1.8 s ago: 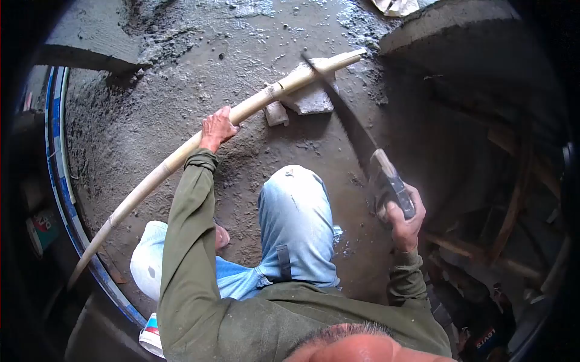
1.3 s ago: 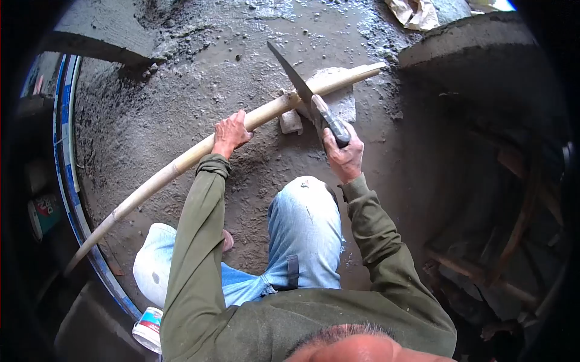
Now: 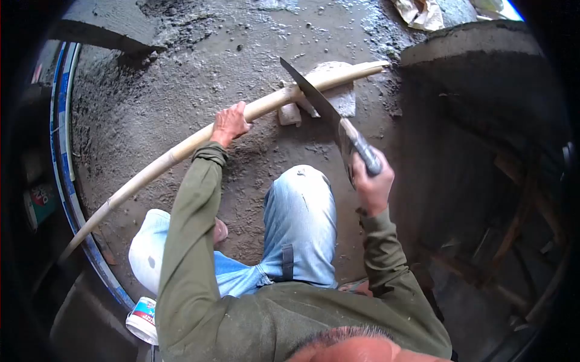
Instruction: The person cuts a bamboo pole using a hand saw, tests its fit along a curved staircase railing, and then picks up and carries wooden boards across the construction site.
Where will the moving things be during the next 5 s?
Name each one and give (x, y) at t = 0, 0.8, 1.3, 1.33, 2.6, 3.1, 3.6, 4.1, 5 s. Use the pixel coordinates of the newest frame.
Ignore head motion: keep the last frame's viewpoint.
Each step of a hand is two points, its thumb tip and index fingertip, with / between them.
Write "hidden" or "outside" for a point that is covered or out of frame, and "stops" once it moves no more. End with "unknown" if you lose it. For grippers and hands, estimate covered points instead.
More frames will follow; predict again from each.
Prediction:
hand saw: (335, 119) (331, 126) (329, 125) (331, 121) (317, 96) (311, 91) (313, 108) (338, 123) (314, 104)
right hand: (355, 159)/(361, 150) (346, 167)/(353, 153) (343, 169)/(351, 155) (346, 167)/(354, 153) (328, 132)/(336, 121) (322, 123)/(330, 111) (326, 144)/(332, 130) (355, 172)/(362, 157) (332, 144)/(339, 128)

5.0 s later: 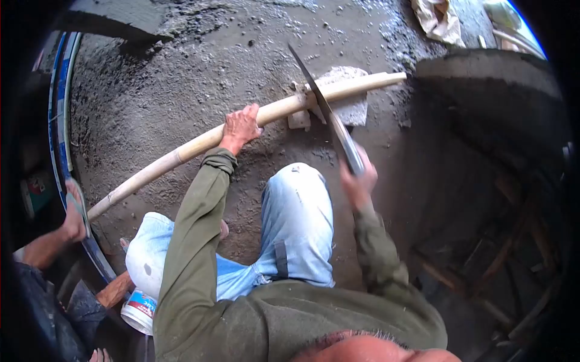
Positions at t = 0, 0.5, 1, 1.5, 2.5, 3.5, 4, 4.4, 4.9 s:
long bamboo pole: (186, 152) (184, 150) (187, 149) (188, 149) (187, 168) (140, 159) (130, 139) (127, 173) (124, 189)
hand saw: (329, 116) (332, 125) (319, 92) (338, 134) (338, 125) (325, 137) (317, 128) (296, 83) (291, 82)
left hand: (259, 128)/(253, 114) (259, 128)/(253, 112) (261, 128)/(255, 113) (259, 126)/(251, 112) (261, 137)/(254, 121) (218, 107)/(207, 91) (200, 96)/(189, 80) (206, 108)/(196, 91) (209, 118)/(200, 97)
right hand: (343, 159)/(352, 143) (343, 168)/(350, 155) (329, 131)/(333, 117) (343, 176)/(353, 161) (344, 173)/(354, 155) (337, 192)/(347, 171) (342, 191)/(353, 167) (322, 151)/(327, 124) (322, 143)/(331, 124)

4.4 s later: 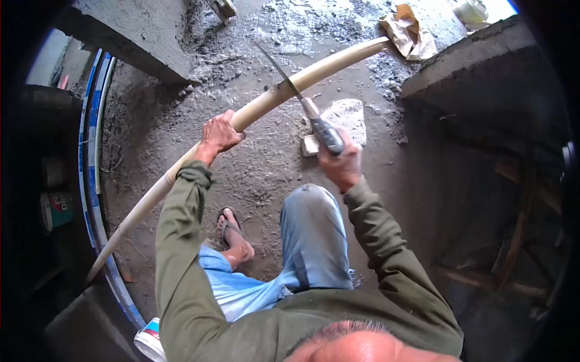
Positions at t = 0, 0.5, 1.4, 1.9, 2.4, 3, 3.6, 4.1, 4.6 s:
long bamboo pole: (178, 168) (173, 180) (155, 180) (151, 187) (154, 186) (176, 187) (243, 196) stops
hand saw: (304, 102) (300, 99) (303, 123) (289, 101) (300, 146) (374, 149) (396, 190) (397, 192) (377, 167)
short bamboo piece: hidden hidden hidden hidden (316, 97) (316, 97) (321, 88) (344, 47) hidden
left hand: (239, 132)/(231, 119) (241, 139)/(234, 123) (226, 134)/(218, 122) (227, 134)/(218, 121) (229, 143)/(219, 128) (251, 155)/(243, 133) (315, 115)/(306, 113) (317, 76)/(318, 71) (242, 153)/(243, 127)
right hand: (327, 148)/(328, 128) (325, 138)/(329, 124) (330, 169)/(331, 146) (311, 143)/(313, 127) (317, 169)/(321, 154) (382, 192)/(390, 184) (391, 230)/(398, 226) (389, 229)/(396, 225) (375, 207)/(386, 199)

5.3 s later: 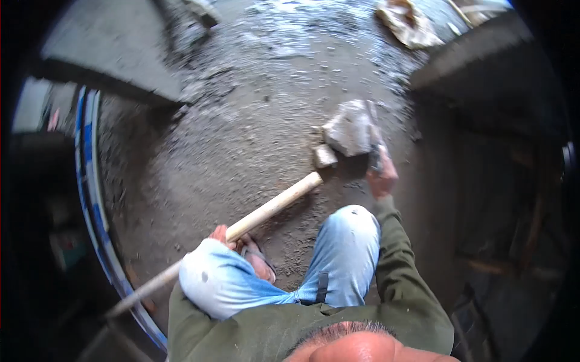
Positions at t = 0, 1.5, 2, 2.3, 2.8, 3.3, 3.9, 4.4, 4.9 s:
long bamboo pole: (222, 239) hidden hidden hidden outside outside hidden hidden hidden
hand saw: (374, 140) hidden outside outside outside outside stops

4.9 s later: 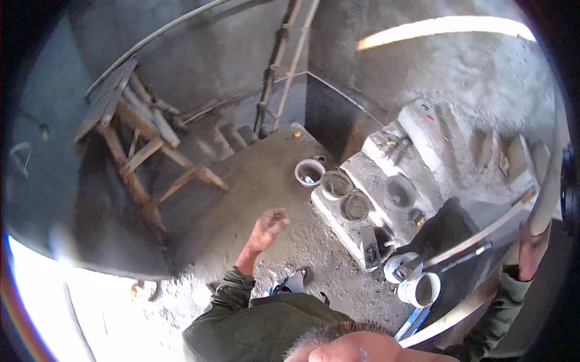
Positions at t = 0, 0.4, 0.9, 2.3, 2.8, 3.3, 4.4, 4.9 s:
long bamboo pole: (530, 235) (462, 228) (310, 101) (237, 34) (215, 6) outside (180, 21) (179, 22)
left hand: (285, 220)/(284, 211) (328, 307)/(326, 275) (299, 250)/(283, 215) (168, 160)/(151, 145) (131, 65)/(125, 56) (136, 39)/(134, 29) (158, 36)/(156, 30) (157, 36)/(155, 30)
right hand: (529, 224)/(541, 209) (497, 147)/(497, 140) outside (262, 2)/(255, 6) outside outside outside outside

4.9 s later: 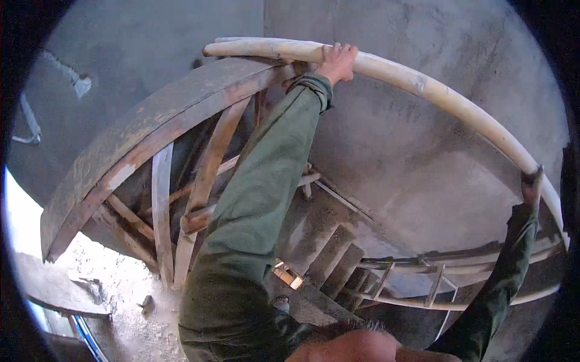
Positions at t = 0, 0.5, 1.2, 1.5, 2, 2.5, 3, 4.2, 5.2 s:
long bamboo pole: (426, 88) (477, 115) (495, 129) (503, 137) (462, 111) (404, 87) (488, 109) (486, 122) (486, 122)
left hand: (348, 71)/(356, 50) (354, 64)/(362, 46) (348, 66)/(359, 51) (360, 69)/(375, 47) unknown
right hand: (541, 168)/(533, 164) (536, 156)/(528, 158) (537, 156)/(538, 189) (538, 160)/(548, 178) unknown

